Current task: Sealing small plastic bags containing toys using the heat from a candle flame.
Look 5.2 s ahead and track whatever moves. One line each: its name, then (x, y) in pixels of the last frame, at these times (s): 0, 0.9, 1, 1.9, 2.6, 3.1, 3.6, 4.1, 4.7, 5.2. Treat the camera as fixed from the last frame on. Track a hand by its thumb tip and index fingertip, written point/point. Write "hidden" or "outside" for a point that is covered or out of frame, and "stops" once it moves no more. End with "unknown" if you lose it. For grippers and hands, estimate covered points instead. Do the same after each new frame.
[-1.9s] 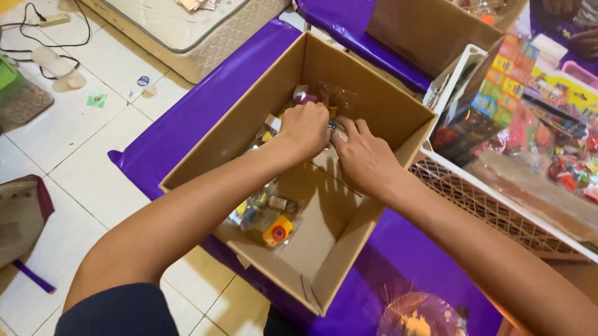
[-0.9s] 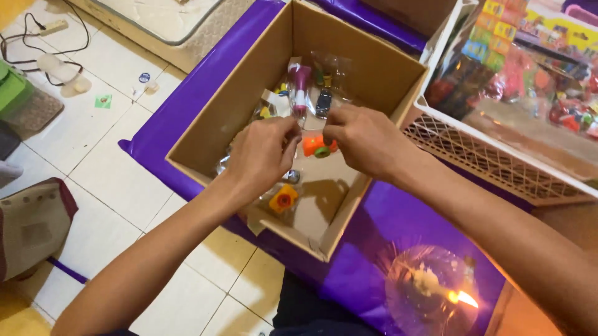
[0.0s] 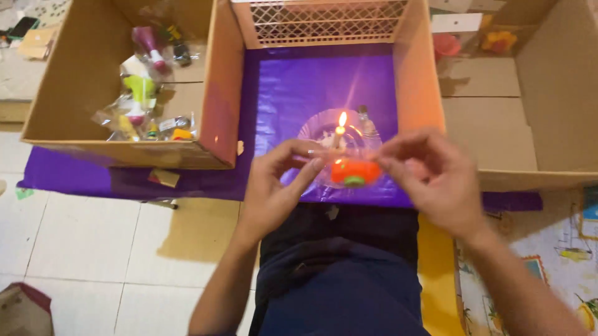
orange toy camera in a clear plastic bag: (354, 172) (337, 199) (332, 200) (330, 219) (329, 225) (333, 218) (335, 217) (336, 216) (336, 211) (335, 219)
left hand: (323, 161)/(324, 155) (328, 202)/(323, 185) (323, 206)/(317, 193) (314, 203)/(315, 196) (313, 209)/(305, 185) (322, 204)/(322, 195) (320, 208)/(315, 189) (324, 210)/(320, 200) (320, 208)/(321, 200) (322, 212)/(322, 208)
right hand: (379, 162)/(386, 152) (359, 176)/(351, 172) (362, 178)/(352, 175) (356, 185)/(364, 172) (355, 211)/(353, 205) (368, 194)/(362, 191) (370, 195)/(371, 185) (367, 201)/(365, 194) (359, 204)/(363, 201) (363, 206)/(366, 197)

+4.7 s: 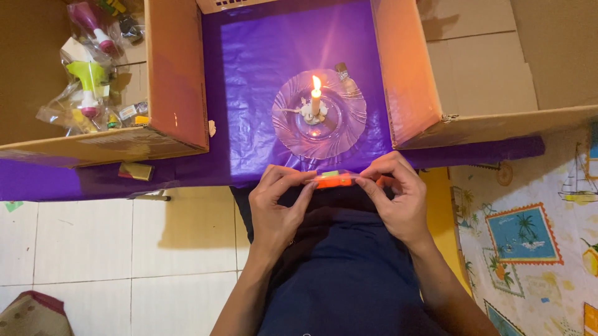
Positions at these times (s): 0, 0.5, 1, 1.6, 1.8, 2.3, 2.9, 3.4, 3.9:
orange toy camera in a clear plastic bag: (333, 181) (332, 190) (332, 196) (335, 202) (336, 197) (334, 197) (330, 185) (327, 185) (336, 184)
left hand: (316, 180)/(316, 172) (318, 185)/(318, 181) (328, 191)/(328, 184) (332, 193)/(334, 186) (327, 190)/(328, 187) (332, 189)/(334, 192) (323, 184)/(321, 188) (319, 181)/(318, 180) (311, 180)/(315, 171)
right hand: (357, 175)/(361, 172) (361, 178)/(364, 168) (335, 189)/(335, 185) (334, 192)/(333, 192) (336, 195)/(337, 189) (340, 192)/(338, 192) (334, 180)/(348, 185) (350, 174)/(354, 176) (359, 168)/(358, 171)

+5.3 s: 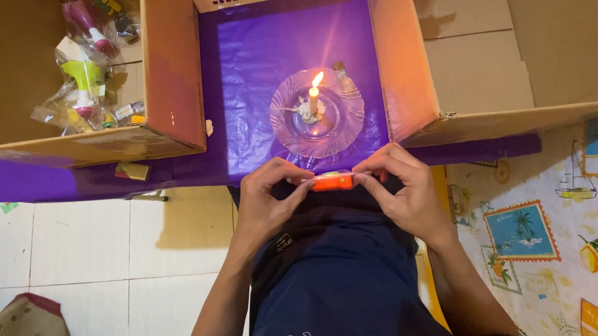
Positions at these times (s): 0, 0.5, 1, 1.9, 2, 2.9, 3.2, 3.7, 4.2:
orange toy camera in a clear plastic bag: (332, 183) (331, 190) (327, 198) (330, 190) (330, 188) (326, 167) (322, 154) (304, 134) (303, 126)
left hand: (313, 183)/(313, 177) (317, 181)/(317, 179) (321, 188)/(321, 186) (320, 182)/(318, 187) (318, 180)/(317, 186) (304, 150)/(304, 152) (302, 139)/(301, 142) (278, 123)/(277, 121) (278, 117)/(277, 115)
right hand: (352, 175)/(352, 170) (363, 173)/(361, 167) (332, 186)/(334, 190) (340, 186)/(342, 186) (343, 186)/(345, 184) (342, 137)/(340, 138) (339, 124)/(337, 125) (317, 101)/(319, 103) (322, 96)/(323, 97)

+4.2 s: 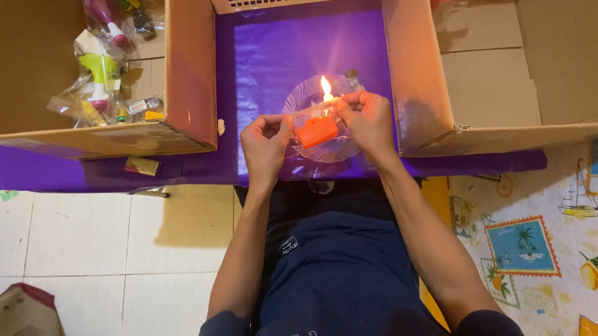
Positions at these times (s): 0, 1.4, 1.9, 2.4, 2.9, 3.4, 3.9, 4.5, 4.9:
orange toy camera in a clear plastic bag: (317, 131) (331, 120) (339, 117) (343, 117) (341, 141) (312, 139) (315, 129) (323, 122) (331, 119)
left hand: (293, 120)/(292, 118) (307, 110)/(307, 110) (314, 105)/(312, 106) (323, 101)/(320, 101) (319, 120)/(316, 122) (281, 125)/(281, 128) (291, 117)/(289, 120) (295, 111)/(295, 111) (306, 107)/(304, 107)
right hand: (337, 102)/(337, 102) (351, 92)/(350, 95) (361, 92)/(360, 94) (370, 98)/(369, 102) (373, 114)/(371, 120) (329, 106)/(331, 112) (335, 99)/(334, 106) (343, 94)/(342, 98) (356, 93)/(354, 97)

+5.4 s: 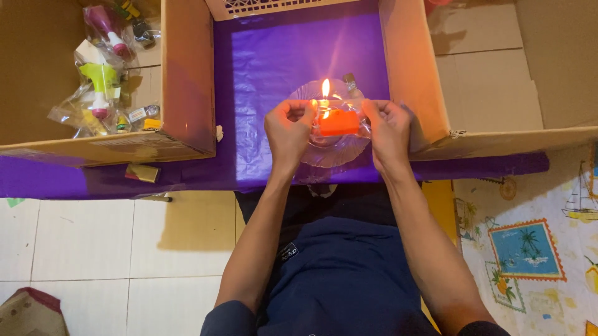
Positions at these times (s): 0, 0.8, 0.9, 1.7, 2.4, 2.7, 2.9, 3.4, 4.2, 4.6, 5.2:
orange toy camera in a clear plastic bag: (338, 122) (333, 179) (332, 186) (342, 202) (339, 201) (341, 202) (335, 199) (331, 191) (319, 148) (309, 141) (316, 132)
left hand: (311, 106)/(309, 105) (316, 154)/(312, 159) (315, 160)/(312, 164) (331, 178)/(327, 185) (322, 174)/(320, 180) (322, 174)/(320, 179) (315, 171)/(314, 176) (309, 165)/(305, 168) (293, 132)/(292, 133) (282, 128)/(281, 129) (289, 117)/(288, 119)
right hand: (368, 101)/(365, 108) (378, 153)/(375, 157) (383, 166)/(378, 150) (339, 184)/(344, 177) (360, 184)/(359, 174) (361, 178)/(360, 179) (373, 176)/(369, 171) (371, 163)/(370, 167) (342, 116)/(340, 122) (329, 109)/(329, 114) (337, 101)/(334, 107)

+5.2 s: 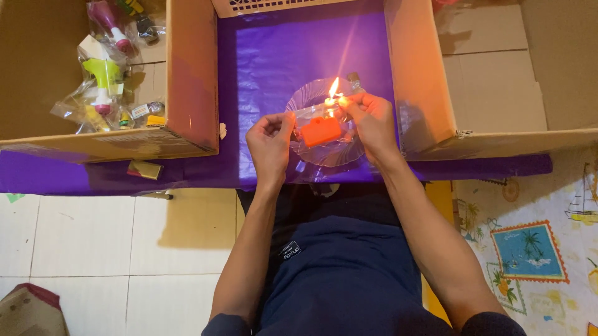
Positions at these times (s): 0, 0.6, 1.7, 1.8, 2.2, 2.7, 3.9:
orange toy camera in a clear plastic bag: (320, 131) (330, 127) (340, 129) (341, 131) (343, 170) (346, 190) (339, 177)
left hand: (294, 115)/(293, 117) (304, 109)/(303, 110) (321, 106)/(319, 104) (324, 106)/(320, 107) (325, 140)/(324, 144) (334, 162)/(332, 166) (339, 145)/(337, 150)
right hand: (342, 100)/(339, 106) (353, 98)/(350, 105) (379, 109)/(375, 113) (378, 114)/(375, 120) (387, 148)/(383, 154) (349, 166)/(350, 166) (344, 148)/(344, 152)

